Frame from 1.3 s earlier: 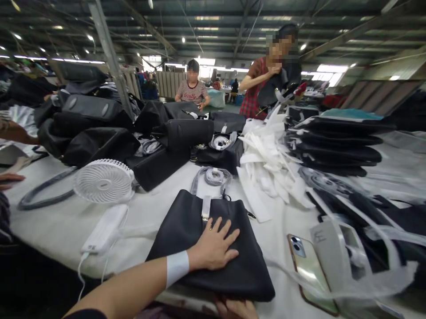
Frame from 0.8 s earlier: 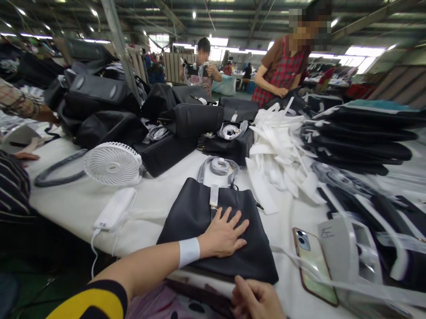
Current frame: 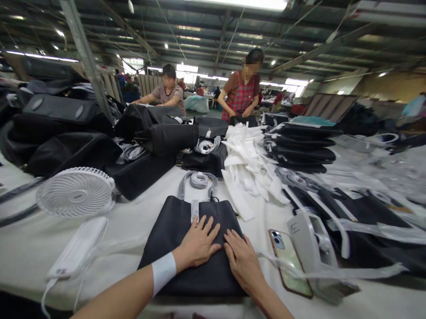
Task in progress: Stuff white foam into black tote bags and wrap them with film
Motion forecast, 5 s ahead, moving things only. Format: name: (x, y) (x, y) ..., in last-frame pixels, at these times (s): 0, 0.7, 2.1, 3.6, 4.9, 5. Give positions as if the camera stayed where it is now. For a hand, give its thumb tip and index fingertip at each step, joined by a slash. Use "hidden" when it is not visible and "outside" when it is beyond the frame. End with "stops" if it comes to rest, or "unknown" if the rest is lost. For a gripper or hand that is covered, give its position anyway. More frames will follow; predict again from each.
black tote bag: (193, 246) (193, 246) (193, 246) (198, 247) (205, 243) (206, 243)
white foam strip: (238, 196) (236, 196) (218, 281) (267, 256) (250, 240) (250, 241)
left hand: (221, 245)/(221, 224) (222, 245)/(223, 225) (216, 243)/(219, 227) (233, 239)/(227, 226) (214, 189)/(208, 200) (213, 188)/(208, 199)
right hand: (229, 241)/(224, 232) (243, 201)/(244, 199) (231, 273)/(229, 265) (261, 228)/(259, 223) (243, 214)/(239, 209) (244, 214)/(240, 210)

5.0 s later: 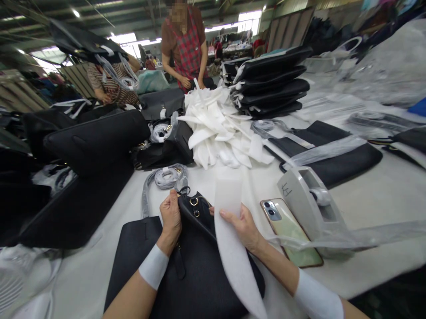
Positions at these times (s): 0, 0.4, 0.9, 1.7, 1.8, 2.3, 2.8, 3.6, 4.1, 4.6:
black tote bag: (185, 266) (182, 265) (175, 269) (180, 270) (180, 270) (183, 268) (180, 276) (179, 278) (183, 276) (187, 263)
white foam strip: (233, 250) (223, 247) (212, 247) (219, 237) (218, 236) (261, 249) (247, 246) (226, 235) (234, 243) hidden
left hand: (174, 189)/(176, 204) (171, 189)/(179, 202) (172, 188)/(181, 201) (191, 190)/(191, 195) (191, 190)/(190, 196) (188, 190)/(188, 196) (208, 207)/(208, 195) (217, 217)/(218, 218) (224, 217)/(219, 219) (219, 209)/(217, 198)
right hand: (220, 209)/(217, 200) (207, 208)/(205, 200) (196, 217)/(193, 210) (199, 205)/(198, 200) (199, 204)/(199, 200) (227, 210)/(227, 211) (202, 211)/(203, 212) (227, 241)/(236, 252) (243, 256)/(250, 273) (225, 241)/(226, 225)

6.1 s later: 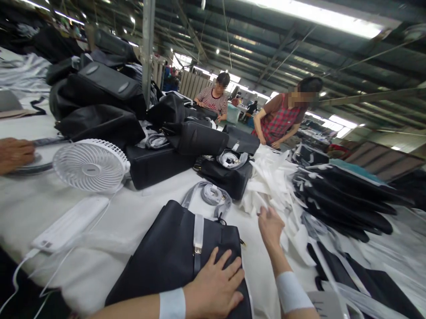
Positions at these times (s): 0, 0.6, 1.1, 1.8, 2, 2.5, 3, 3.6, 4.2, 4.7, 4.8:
black tote bag: (183, 266) (183, 266) (181, 261) (177, 252) (177, 251) (182, 252) (183, 253) (188, 257) (191, 260) stops
white foam strip: (261, 199) (246, 241) (192, 224) (129, 226) (138, 231) (144, 236) (140, 252) (129, 253) (138, 248) stops
left hand: (245, 298)/(247, 270) (245, 297)/(246, 266) (188, 227)/(192, 223) (124, 228)/(133, 223) (133, 232)/(136, 231) (156, 233)/(143, 231) (150, 243)/(150, 241) (113, 287)/(121, 269) (124, 266)/(131, 265) (127, 267)/(126, 267) (128, 265)/(125, 267)
right hand: (262, 209)/(261, 210) (267, 281)/(266, 280) unknown

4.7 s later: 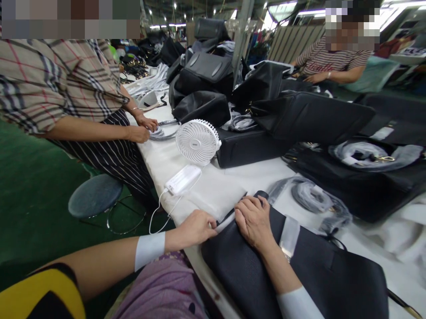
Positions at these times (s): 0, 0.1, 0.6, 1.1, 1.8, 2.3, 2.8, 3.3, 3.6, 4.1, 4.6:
black tote bag: (286, 268) (287, 269) (298, 279) (297, 280) (295, 272) (282, 290) stops
white foam strip: (225, 223) (225, 224) (231, 225) (225, 225) (227, 221) (232, 217) stops
left hand: (215, 233)/(214, 234) (217, 233)/(214, 233) (239, 247)/(225, 236) (226, 245)/(218, 226) (230, 240)/(223, 221) (239, 258)/(247, 230) (238, 257)/(243, 230) (288, 307)/(300, 267) (291, 318)/(304, 283) outside outside
right hand: (238, 208)/(234, 210) (238, 208)/(235, 210) (241, 209)/(235, 212) (238, 210)/(234, 213) (234, 212)/(231, 210) (238, 210)/(230, 206) (283, 252)/(287, 232) (275, 282)/(288, 262) outside/(310, 286) outside outside

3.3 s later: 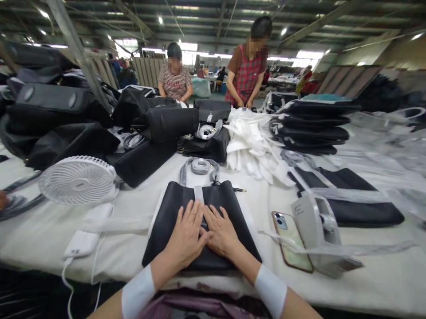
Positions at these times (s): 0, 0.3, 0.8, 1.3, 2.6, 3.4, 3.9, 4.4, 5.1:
clear plastic film strip: (326, 250) (326, 250) (331, 252) (322, 250) (304, 257) (307, 221) (314, 198) (208, 215) (221, 221)
left hand: (206, 231)/(201, 206) (214, 236)/(211, 212) (242, 223)/(245, 205) (251, 226)/(253, 227) (250, 224)/(249, 226) (250, 224)/(249, 227) (248, 221)/(249, 222) (243, 208)/(248, 207) (191, 167)/(199, 166)
right hand: (200, 227)/(201, 209) (220, 224)/(211, 210) (241, 222)/(232, 209) (258, 224)/(259, 232) (258, 217)/(259, 230) (342, 209)/(335, 212) (315, 180)/(343, 209) (177, 208)/(187, 232) (197, 201)/(197, 218)

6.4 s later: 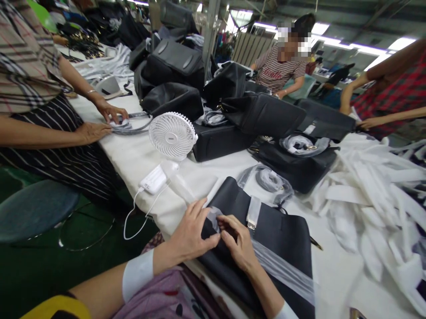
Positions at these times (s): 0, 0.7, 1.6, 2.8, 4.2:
clear plastic film strip: (270, 261) (264, 257) (261, 254) (270, 255) (257, 250)
left hand: (216, 233)/(214, 211) (201, 203)/(201, 209) (189, 173)/(199, 178) (218, 195)/(228, 189) (236, 236)/(251, 230)
right hand: (221, 229)/(217, 222) (214, 219)/(208, 207) (213, 219)/(208, 206) (210, 215)/(214, 200) (274, 235)/(270, 222)

